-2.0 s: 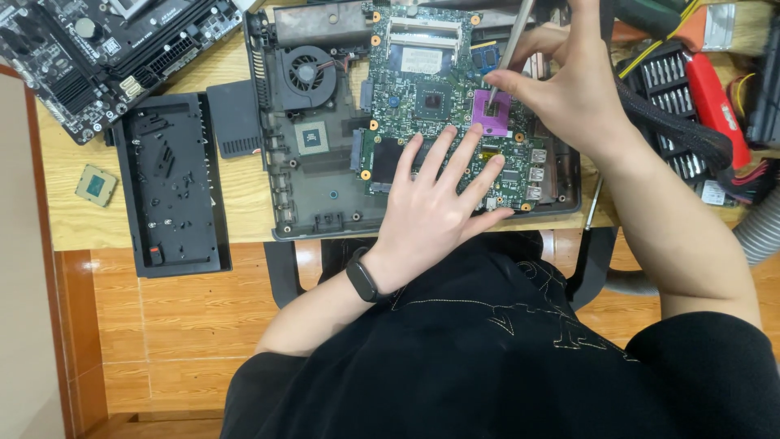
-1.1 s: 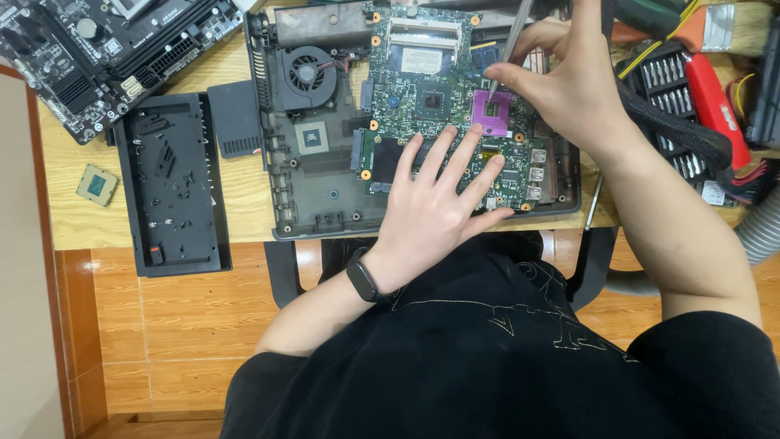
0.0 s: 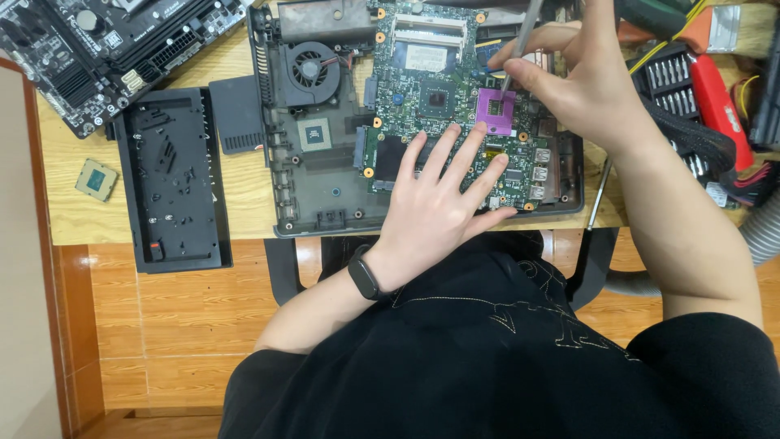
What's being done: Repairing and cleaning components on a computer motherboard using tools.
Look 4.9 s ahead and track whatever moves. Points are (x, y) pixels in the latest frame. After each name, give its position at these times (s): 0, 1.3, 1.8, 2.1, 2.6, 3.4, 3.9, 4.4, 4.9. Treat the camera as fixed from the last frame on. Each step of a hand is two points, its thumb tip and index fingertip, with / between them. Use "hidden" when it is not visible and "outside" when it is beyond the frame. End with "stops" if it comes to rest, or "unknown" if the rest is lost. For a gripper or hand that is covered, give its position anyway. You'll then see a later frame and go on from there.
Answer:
silver precision knife: (524, 37) (520, 42) (539, 33) (527, 38) (535, 47) (542, 61) (599, 53) (557, 152) (575, 158)
left hand: (510, 213)/(500, 157) (508, 213)/(500, 158) (508, 212)/(500, 157) (507, 212)/(500, 157) (507, 213)/(500, 158) (507, 211)/(498, 159) (511, 221)/(508, 139) (454, 89)/(442, 7) (450, 53)/(431, 6)
right hand: (510, 67)/outside (506, 84)/outside (525, 62)/outside (509, 75)/(520, 28) (502, 86)/(523, 57) (501, 92)/(509, 80) (553, 62)/(552, 58) (506, 205)/(532, 135) (520, 193)/(547, 136)

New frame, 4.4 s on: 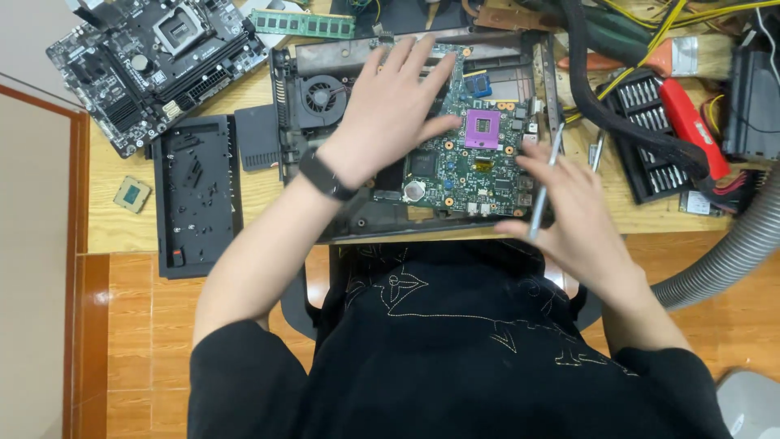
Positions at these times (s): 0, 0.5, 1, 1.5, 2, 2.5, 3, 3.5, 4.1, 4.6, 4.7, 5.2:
silver precision knife: (547, 177) (565, 184) (595, 172) (535, 150) (540, 152) (528, 155) (528, 155) (530, 156) (529, 155) (570, 106) (563, 81) (520, 52)
left hand: (456, 119)/(446, 49) (453, 88)/(437, 47) (462, 113)/(459, 76) (476, 144)/(485, 89) (476, 148)/(486, 92) stops
right hand: (501, 225)/(524, 161) (515, 215)/(539, 163) (555, 195)/(561, 139) (510, 135)/(510, 123) (517, 138)/(510, 133) (502, 136)/(509, 139) (505, 136)/(509, 138) (507, 135)/(513, 142) (507, 135)/(510, 137) (534, 109)/(530, 97) (528, 101)/(524, 96) (505, 76)/(516, 26)

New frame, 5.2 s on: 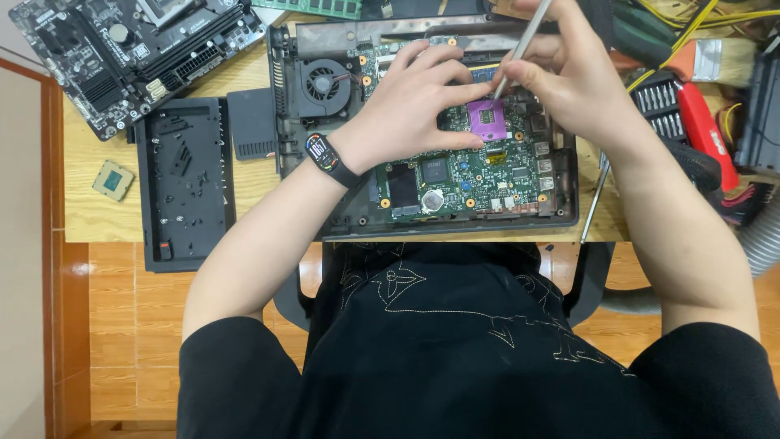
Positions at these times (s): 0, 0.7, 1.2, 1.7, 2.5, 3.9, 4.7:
silver precision knife: (524, 43) (516, 52) (512, 52) (509, 49) stops
right hand: (509, 68)/(520, 16) (509, 76)/(521, 14) (506, 76)/(513, 13) (507, 75)/(518, 9) (507, 74)/outside stops

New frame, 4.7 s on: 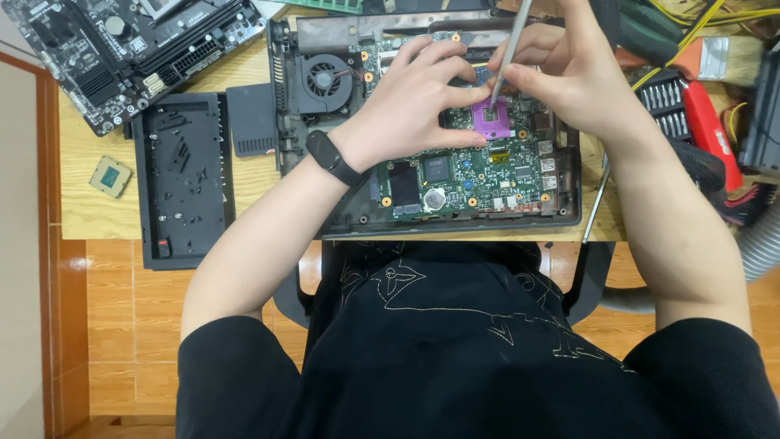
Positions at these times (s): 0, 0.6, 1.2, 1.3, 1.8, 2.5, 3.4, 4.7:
silver precision knife: (512, 44) (536, 34) (601, 198) (599, 200) (648, 204) (605, 72) (614, 78) (535, 144)
thin metal tool with bent end: (597, 198) (597, 198) (613, 179) (618, 171) (626, 174) (571, 56) (464, 53) hidden
left hand: (480, 147)/(485, 93) (480, 146)/(489, 91) (481, 138)/(495, 82) (481, 137)/(496, 81) (480, 139)/(493, 85) (494, 127)/(505, 78) (483, 102)/(485, 88) (353, 14)/(337, 43)
right hand: (512, 71)/outside (541, 59)/(563, 9) (592, 210)/(609, 185) (601, 212)/(620, 182) (639, 223)/(659, 207) (553, 78)/(558, 63) (639, 51)/(579, 92) (494, 226)/(508, 118)

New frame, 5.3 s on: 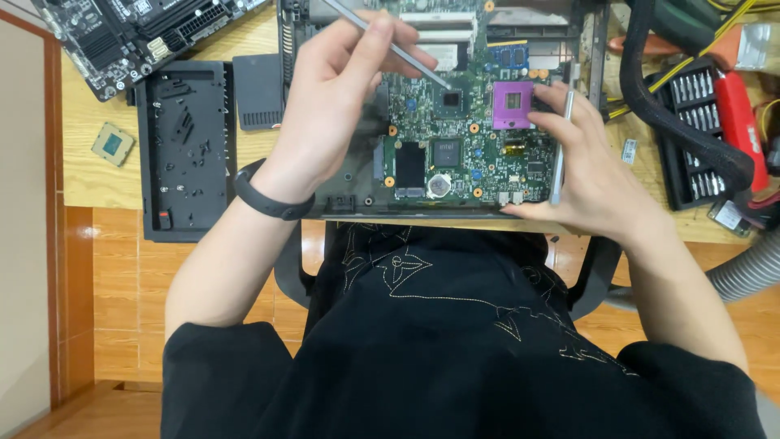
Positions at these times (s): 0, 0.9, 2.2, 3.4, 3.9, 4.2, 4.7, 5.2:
silver precision knife: (564, 134) (646, 64) (597, 89) (589, 86) stops
thin metal tool with bent end: (385, 43) (437, 56) (449, 67) stops
left hand: (381, 30)/(409, 43) (476, 77)/(496, 71) (484, 81)/(486, 85) (484, 84)/(487, 89) (486, 86)/(492, 87) stops
right hand: (506, 211)/(533, 114) (602, 64)/(582, 65) (544, 98)/(542, 87) (541, 100)/(537, 87) (541, 104)/(539, 91) (542, 103)/(539, 91) (542, 100)/(537, 90) (540, 99)/(534, 86)

